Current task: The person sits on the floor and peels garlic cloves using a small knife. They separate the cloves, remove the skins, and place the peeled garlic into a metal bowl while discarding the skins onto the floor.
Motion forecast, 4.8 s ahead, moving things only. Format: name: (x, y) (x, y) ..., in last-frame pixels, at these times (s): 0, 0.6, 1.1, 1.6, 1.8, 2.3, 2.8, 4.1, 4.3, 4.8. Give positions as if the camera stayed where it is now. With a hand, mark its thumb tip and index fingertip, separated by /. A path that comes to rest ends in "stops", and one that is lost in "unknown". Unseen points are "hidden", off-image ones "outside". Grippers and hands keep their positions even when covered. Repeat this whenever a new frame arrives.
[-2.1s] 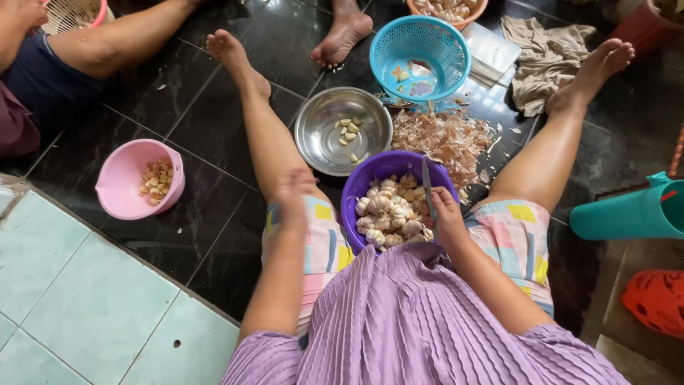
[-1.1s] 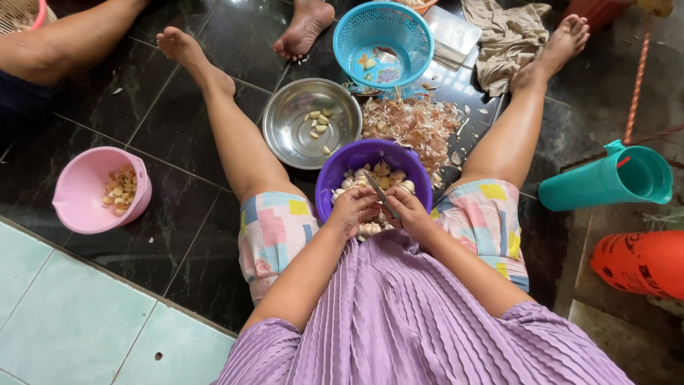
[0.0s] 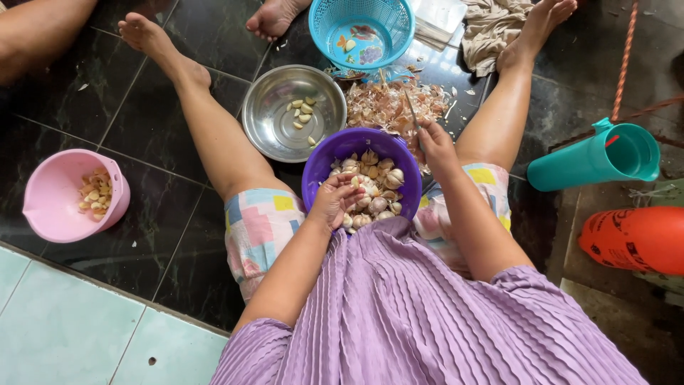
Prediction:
small knife: (414, 118) (385, 153) (359, 185) (359, 184) (364, 182) (360, 184) (364, 183) (368, 181) (373, 177) (399, 133)
pale garlic clove: (355, 181) (353, 180) (357, 185) (357, 185) (356, 184) (354, 184) (352, 184) (352, 185) (352, 184) (340, 177)
left hand: (355, 185)/(354, 176) (353, 184)/(349, 174) (353, 186)/(346, 178) (354, 186)/(347, 179) (354, 185)/(347, 178) (353, 187)/(345, 179) (357, 187)/(351, 175) (358, 190)/(344, 171) (352, 188)/(342, 171) (337, 177)/(336, 169)
right hand: (421, 130)/(415, 124) (422, 126)/(418, 107) (372, 191)/(359, 179) (372, 190)/(359, 182) (374, 187)/(362, 179) (371, 191)/(359, 182) (373, 187)/(362, 173) (376, 184)/(362, 176) (381, 180)/(366, 171) (414, 115)/(408, 107)

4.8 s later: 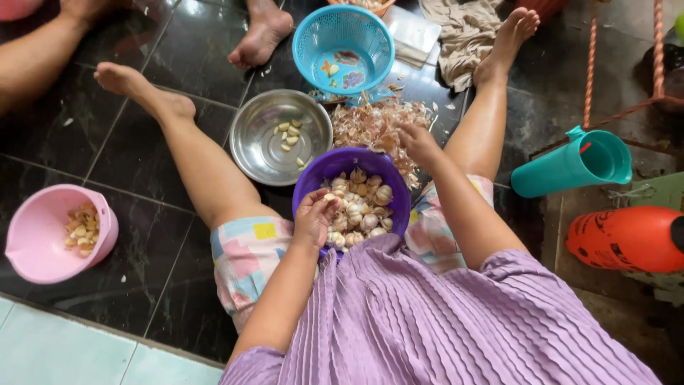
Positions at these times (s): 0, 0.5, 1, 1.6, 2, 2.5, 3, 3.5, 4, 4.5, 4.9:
small knife: (384, 152) (403, 113) (386, 134) (405, 129) (424, 148) (410, 154) (375, 149) (373, 171) (361, 202) stops
yellowish garlic clove: hidden hidden hidden hidden hidden hidden hidden (357, 184) (342, 196) stops
left hand: (326, 198)/(325, 190) (331, 205)/(328, 200) (331, 208)/(326, 204) (327, 206)/(323, 201) (280, 153)/(267, 149) (345, 200)/(344, 189) (354, 191)/(352, 189) (354, 188)/(357, 173) (339, 195)/(332, 194) (344, 195)/(338, 194) (347, 195)/(340, 195)
right hand: (398, 135)/(391, 127) (399, 115)/(402, 113) (375, 150)/(376, 126) (401, 146)/(401, 122) (416, 161)/(421, 137) (407, 163)/(411, 143) (367, 156)/(365, 125) (375, 182)/(368, 158) (363, 204)/(349, 193) stops

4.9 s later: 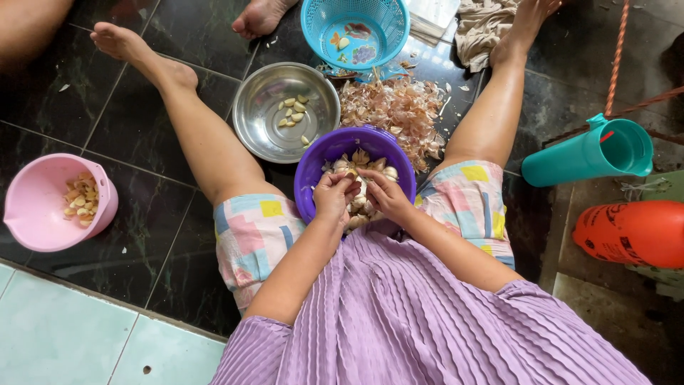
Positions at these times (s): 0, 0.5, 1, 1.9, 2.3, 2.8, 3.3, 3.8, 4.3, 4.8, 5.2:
small knife: (367, 180) (364, 176) (362, 174) (360, 171) (363, 172) (365, 175) (369, 172) (365, 178) (381, 157) (372, 164) (372, 163)
left hand: (354, 173)/(347, 174) (354, 173)/(346, 174) (354, 175)/(348, 176) (358, 178)/(352, 179) (358, 176)/(352, 176) (361, 179)/(355, 179) (359, 175)/(358, 168) (358, 179)/(357, 173) (355, 180)/(354, 169) (364, 181)/(366, 173) (350, 176)/(345, 169)
right hand: (371, 181)/(357, 172) (372, 181)/(357, 171) (371, 180)/(358, 176) (369, 177)/(362, 182) (371, 178)/(361, 176) (372, 178)/(363, 177) (374, 172)/(368, 172) (373, 179)/(364, 180) (388, 158)/(380, 156) (381, 168)/(371, 169) (381, 169)/(373, 158)

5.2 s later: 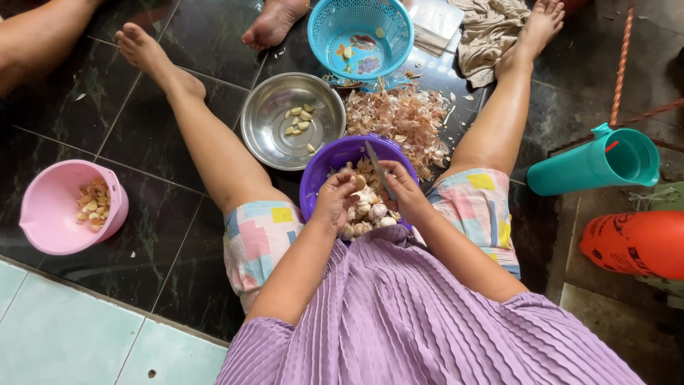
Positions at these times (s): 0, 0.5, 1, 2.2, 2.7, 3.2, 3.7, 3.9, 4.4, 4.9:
small knife: (378, 169) hidden hidden (370, 185) (371, 185) (374, 187) (373, 183) (372, 186) (376, 178) (395, 167)
right hand: (387, 175)/(379, 164) (374, 190)/(369, 182) (374, 193)/(363, 184) (378, 187)/(366, 180) (378, 189)/(367, 181) (378, 188)/(369, 183) (379, 184)/(373, 181) (377, 186)/(371, 182) (384, 179)/(376, 175) (398, 165)/(393, 158)

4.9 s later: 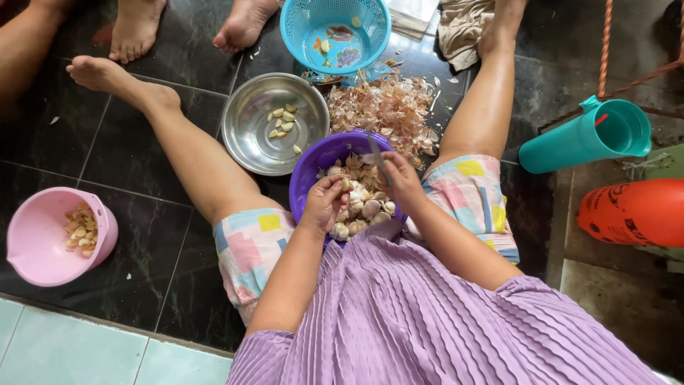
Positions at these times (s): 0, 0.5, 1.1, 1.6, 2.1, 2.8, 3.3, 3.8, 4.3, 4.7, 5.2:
small knife: (381, 163) (371, 171) (359, 181) (361, 182) (356, 182) (383, 159) (415, 131) (381, 159) (372, 176) (374, 171) (375, 166)
yellowish garlic clove: (345, 183) (347, 180) (350, 182) (348, 183) (347, 182) (340, 181) (337, 178) (342, 179) (344, 181) (291, 170) (83, 234)
left hand: (342, 181)/(345, 177) (347, 182)/(343, 177) (349, 186)/(347, 180) (346, 183)/(345, 172) (350, 185)/(345, 176) (334, 179)/(344, 171) (334, 175)/(336, 173) (342, 179)/(337, 174) (349, 182)/(338, 180) (290, 170)/(293, 169) (68, 234)/(76, 231)
right hand: (384, 160)/(378, 153) (413, 141)/(415, 135) (368, 182)/(356, 176) (367, 180)/(356, 177) (364, 183)/(354, 179) (388, 159)/(381, 152) (420, 141)/(415, 133) (383, 166)/(380, 155) (371, 180)/(362, 167) (381, 173)/(373, 162) (381, 170)/(372, 161)

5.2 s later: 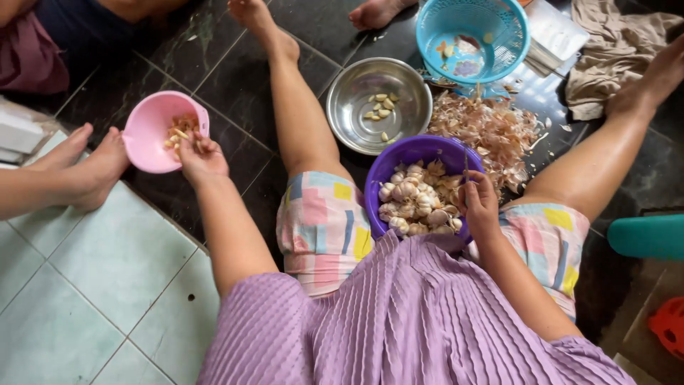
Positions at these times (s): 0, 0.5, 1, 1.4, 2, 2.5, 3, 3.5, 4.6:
small knife: (467, 176) (461, 173) (445, 184) (432, 193) (426, 193) (425, 187) (427, 187) (431, 186) hidden
unpeeled garlic clove: hidden hidden (415, 176) (413, 183) (412, 188) (413, 189) (418, 190) (418, 188) (413, 184)
left hand: (184, 132)/(189, 133) (380, 171)/(379, 150) (415, 180)/(420, 171) (411, 185)/(409, 181) (411, 189)/(409, 187) (413, 190)/(412, 192) (416, 191)/(414, 194) (416, 187)/(421, 184) (408, 187)/(411, 179)
right hand: (471, 182)/(466, 171) (464, 181)/(461, 169) (452, 188)/(445, 177) (439, 196)/(430, 183) (432, 195)/(421, 184) (432, 193)/(422, 186) (433, 191)/(426, 188) (437, 188)/(432, 187) (514, 167)/(517, 156)

